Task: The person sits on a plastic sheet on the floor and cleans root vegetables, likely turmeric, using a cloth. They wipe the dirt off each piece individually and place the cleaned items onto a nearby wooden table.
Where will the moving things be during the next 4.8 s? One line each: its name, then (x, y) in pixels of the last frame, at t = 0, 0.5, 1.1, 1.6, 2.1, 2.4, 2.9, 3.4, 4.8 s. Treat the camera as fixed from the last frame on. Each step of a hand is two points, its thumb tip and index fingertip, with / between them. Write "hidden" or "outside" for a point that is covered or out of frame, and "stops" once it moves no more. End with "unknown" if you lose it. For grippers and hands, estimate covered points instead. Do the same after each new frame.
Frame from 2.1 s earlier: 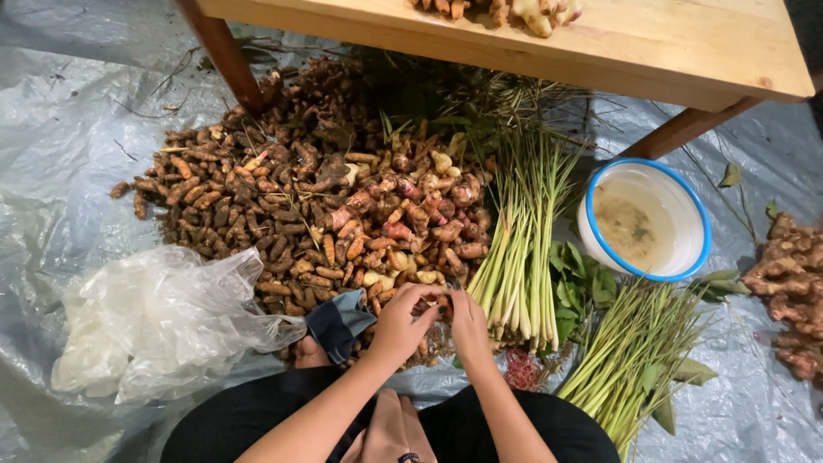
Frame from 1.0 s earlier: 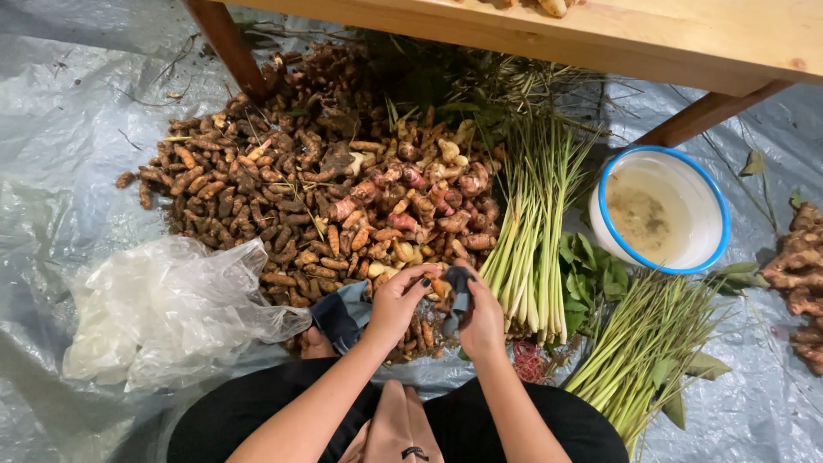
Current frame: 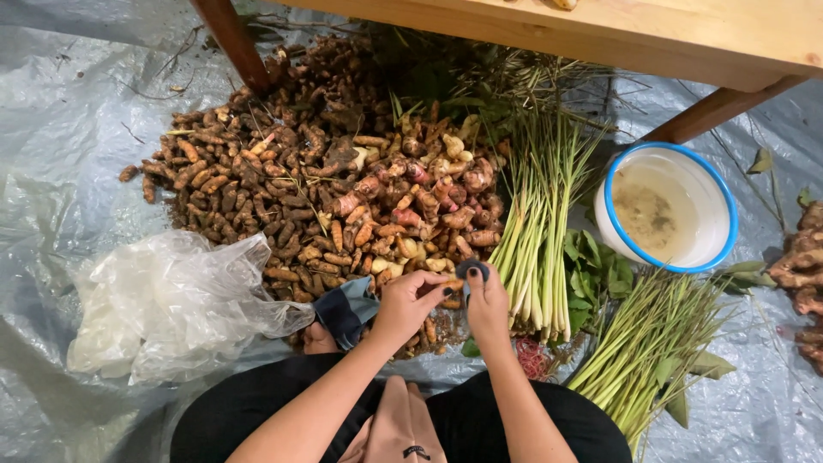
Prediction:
small dark blue-grey cloth: (471, 271) (451, 278) (444, 282) (447, 286) (459, 276) (460, 280) hidden hidden hidden
small orange turmeric finger: (451, 284) (438, 286) (442, 276) (445, 293) (447, 291) (438, 262) (452, 277) (450, 275) hidden
left hand: (446, 289)/(447, 280) (443, 285)/(441, 294) (432, 288)/(429, 283) (440, 283)/(442, 265) (445, 295)/(442, 286) (429, 270)/(436, 264) (443, 277)/(442, 284) (438, 273)/(449, 269) (430, 237)/(434, 245)
right hand: (473, 271)/(463, 273) (461, 272)/(448, 283) (454, 280)/(445, 267) (460, 272)/(452, 272) (475, 264)/(463, 283) (465, 267)/(444, 256) (472, 264)/(453, 275) (462, 275)/(458, 271) outside

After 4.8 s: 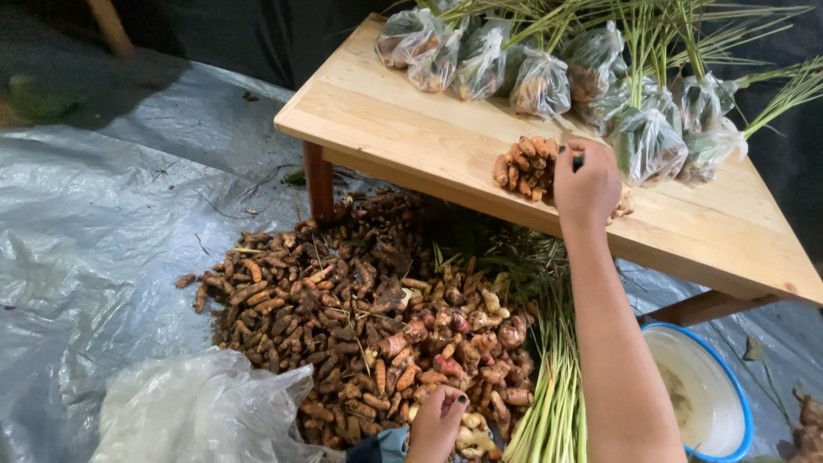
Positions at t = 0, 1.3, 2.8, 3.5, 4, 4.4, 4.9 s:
small dark blue-grey cloth: hidden hidden hidden hidden hidden (528, 458) outside
branched turmeric root: hidden hidden hidden (450, 438) (481, 445) (477, 437) (501, 455)
left hand: (466, 396)/(468, 404) (435, 401)/(436, 389) (436, 442)/(441, 445) (440, 440)/(452, 438) (472, 451)/(468, 440) (481, 446)/(473, 426) outside/(492, 443)
right hand: (571, 152)/(568, 148) outside/(499, 452) (494, 461)/(483, 451) (447, 449)/(451, 447) (495, 438)/(488, 427) (533, 459)/(536, 442) outside/(513, 457)

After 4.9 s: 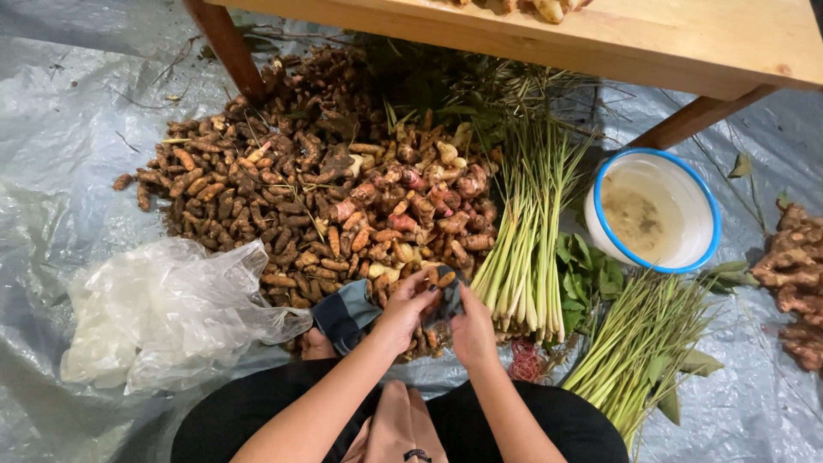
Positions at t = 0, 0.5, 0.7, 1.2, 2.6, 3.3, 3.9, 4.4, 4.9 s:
small dark blue-grey cloth: (450, 292) (437, 280) (435, 277) (442, 282) (448, 278) (435, 305) (432, 294) (458, 284) (441, 300)
branched turmeric root: (440, 278) (429, 291) (430, 288) (428, 281) (431, 276) (426, 275) (419, 279) (424, 273) (430, 290)
left hand: (438, 288)/(433, 270) (432, 270)/(432, 274) (424, 273)/(435, 274) (429, 279)/(427, 271) (427, 283)/(428, 274) (416, 275)/(431, 269) (414, 279)/(421, 277) (419, 274)/(431, 266) (417, 289)/(436, 279)
right hand: (460, 286)/(452, 279) (435, 294)/(432, 280) (437, 290)/(434, 280) (439, 292)/(442, 281) (452, 279)/(446, 263) (436, 286)/(432, 273) (422, 293)/(434, 297) (474, 275)/(457, 277) (438, 299)/(445, 295)

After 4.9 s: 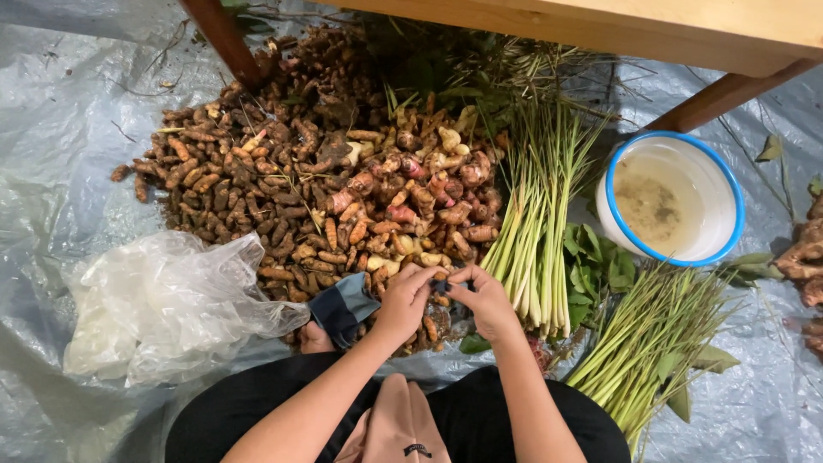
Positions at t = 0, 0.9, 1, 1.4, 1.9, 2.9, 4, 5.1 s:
small dark blue-grey cloth: (449, 289) (472, 273) (465, 281) (468, 280) (422, 283) (458, 272) (459, 287) (451, 304)
left hand: (423, 278)/(443, 268) (420, 267)/(449, 261) (420, 268)/(450, 263) (417, 268)/(444, 263) (417, 267)/(427, 266) (442, 286)/(447, 279) (441, 297)/(454, 297) (429, 277)/(425, 258)
right hand: (445, 288)/(453, 284) (477, 278)/(472, 267) (478, 282)/(464, 278) (478, 270)/(479, 256) (427, 294)/(418, 263) (470, 265)/(464, 262) (437, 288)/(431, 284) (450, 282)/(444, 276)

